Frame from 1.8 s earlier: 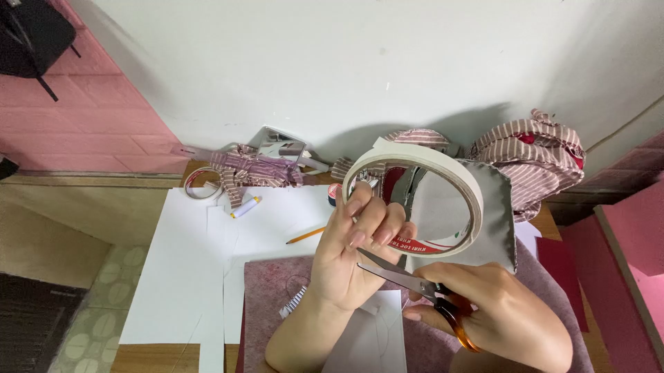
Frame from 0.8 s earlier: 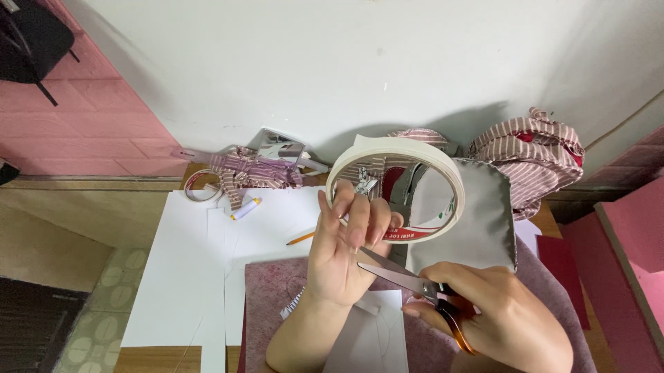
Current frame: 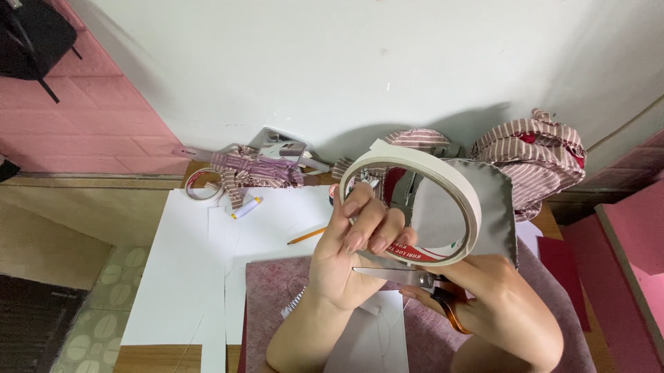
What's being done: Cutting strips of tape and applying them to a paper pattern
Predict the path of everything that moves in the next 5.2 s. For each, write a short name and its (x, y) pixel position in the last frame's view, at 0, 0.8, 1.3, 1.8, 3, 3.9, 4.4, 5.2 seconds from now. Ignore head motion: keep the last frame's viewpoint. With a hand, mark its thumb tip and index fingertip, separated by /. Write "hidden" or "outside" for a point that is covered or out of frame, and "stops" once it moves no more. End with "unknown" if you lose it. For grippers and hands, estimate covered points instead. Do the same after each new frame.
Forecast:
roll of white double-sided tape: (410, 204) (423, 214) (428, 219) (428, 216) (422, 208) (406, 188) (390, 184) (385, 185)
scissors with amber handles: (425, 281) (429, 282) (430, 285) (429, 283) (429, 281) (449, 270) (453, 266) (458, 271)
left hand: (338, 195)/(350, 220) (354, 200)/(358, 221) (356, 196)/(364, 222) (357, 192)/(366, 218) (350, 196)/(362, 215) (339, 198)/(368, 191) (345, 218)/(370, 214) (354, 237)/(374, 228)
right hand: (409, 297)/(402, 252) (414, 291)/(409, 270) (414, 291)/(409, 275) (423, 282)/(413, 276) (414, 300)/(405, 253) (417, 295)/(437, 278) (423, 289)/(442, 278) (426, 292)/(445, 274)

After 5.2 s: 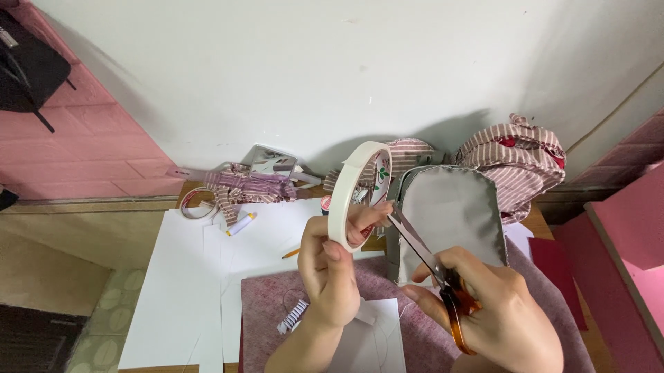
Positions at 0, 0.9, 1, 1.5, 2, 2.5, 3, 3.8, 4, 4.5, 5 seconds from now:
scissors with amber handles: (441, 277) (443, 287) (443, 287) (447, 289) (440, 288) (444, 277) (445, 277) (449, 276) (470, 269) (446, 270) (447, 276)
left hand: (331, 249)/(352, 238) (328, 252)/(350, 245) (330, 251)/(352, 243) (325, 250)/(348, 240) (327, 254)/(349, 244) (327, 258)/(346, 246) (329, 259)/(350, 247) (332, 258)/(354, 250) (319, 255)/(344, 251) (316, 239)/(342, 239) (319, 237)/(345, 239)
right hand: (411, 300)/(428, 280) (411, 310)/(423, 288) (412, 308)/(424, 288) (413, 311)/(423, 293) (409, 314)/(424, 294) (413, 301)/(431, 275) (418, 298)/(432, 274) (418, 297)/(428, 274) (434, 282)/(450, 266) (420, 293)/(440, 257) (424, 295)/(443, 258)

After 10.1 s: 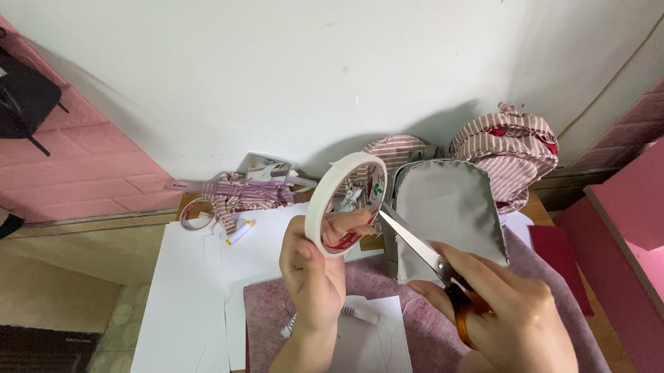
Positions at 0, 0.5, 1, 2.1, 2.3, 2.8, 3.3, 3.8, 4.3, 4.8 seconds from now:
roll of white double-sided tape: (345, 205) (345, 204) (357, 206) (358, 218) (358, 229) (338, 236) (329, 231) (338, 214) (455, 215) (446, 221)
scissors with amber handles: (443, 270) (441, 272) (463, 264) (428, 271) (433, 266) (417, 288) (414, 297) (419, 301) (515, 260) (485, 260)
left hand: (303, 245)/(328, 239) (311, 248)/(335, 242) (316, 249)/(347, 249) (312, 266)/(341, 256) (299, 269)/(335, 271) (270, 262)/(298, 273) (256, 247)/(288, 271) (269, 229)/(302, 257) (419, 231)/(441, 240) (409, 239)/(434, 241)
right hand: (417, 289)/(436, 249) (415, 289)/(432, 248) (428, 282)/(447, 248) (460, 302)/(416, 248) (419, 286)/(425, 249) (449, 308)/(404, 270) (420, 313)/(395, 276) (415, 321)/(396, 281) (457, 264)/(478, 246) (442, 255)/(461, 244)

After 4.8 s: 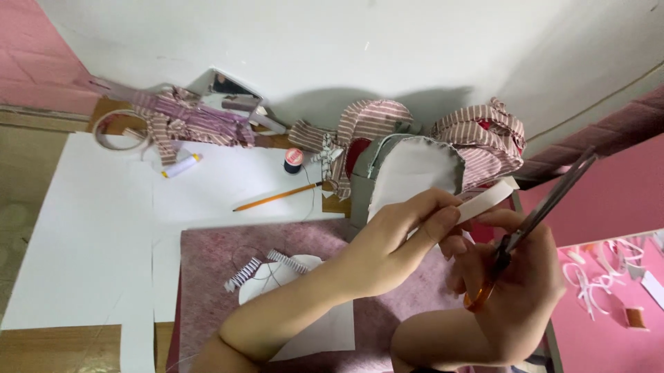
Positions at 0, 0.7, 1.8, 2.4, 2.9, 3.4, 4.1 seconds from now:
roll of white double-sided tape: (485, 202) (469, 179) (396, 210) (392, 205) (389, 204) (388, 204) (369, 224)
scissors with amber handles: (508, 247) (475, 239) (452, 221) (443, 213) (441, 208) (435, 206) (415, 216)
left hand: (453, 214)/(467, 220) (441, 197)/(453, 210) (360, 202)/(383, 205) (358, 195)/(379, 199) (356, 188)/(373, 194) (356, 190)/(375, 194) (337, 226)/(355, 230)
right hand: (460, 234)/(486, 226) (435, 218)/(452, 204) (427, 205)/(444, 205) (431, 202)/(437, 191) (419, 207)/(422, 193) (414, 208)/(418, 194) (389, 217)/(396, 200)

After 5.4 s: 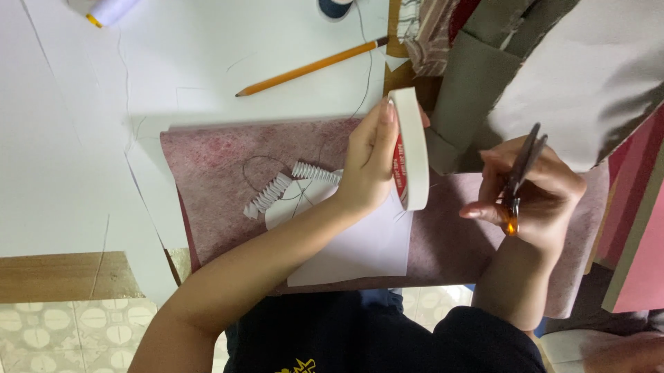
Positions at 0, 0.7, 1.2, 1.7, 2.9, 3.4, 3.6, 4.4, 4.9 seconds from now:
roll of white double-sided tape: (409, 149) (421, 132) (396, 98) (388, 94) (422, 134) (416, 124) (413, 127) (417, 124) (414, 119)
scissors with amber handles: (514, 189) (510, 186) (503, 184) (422, 173) (480, 163) (454, 175) (450, 166) (442, 164) (439, 160)
left hand: (390, 110)/(425, 125) (385, 104)/(428, 109) (364, 86)/(398, 79) (347, 71)/(393, 68) (403, 94)/(436, 94) (396, 90)/(415, 81) (395, 91)/(416, 90) (396, 84)/(418, 77) (390, 79)/(413, 69)
right hand: (468, 214)/(491, 154) (456, 224)/(466, 164) (453, 230)/(467, 153) (402, 184)/(431, 164) (443, 198)/(487, 146) (423, 195)/(462, 156) (417, 195)/(455, 150) (405, 194)/(439, 144) (401, 187)/(435, 139)

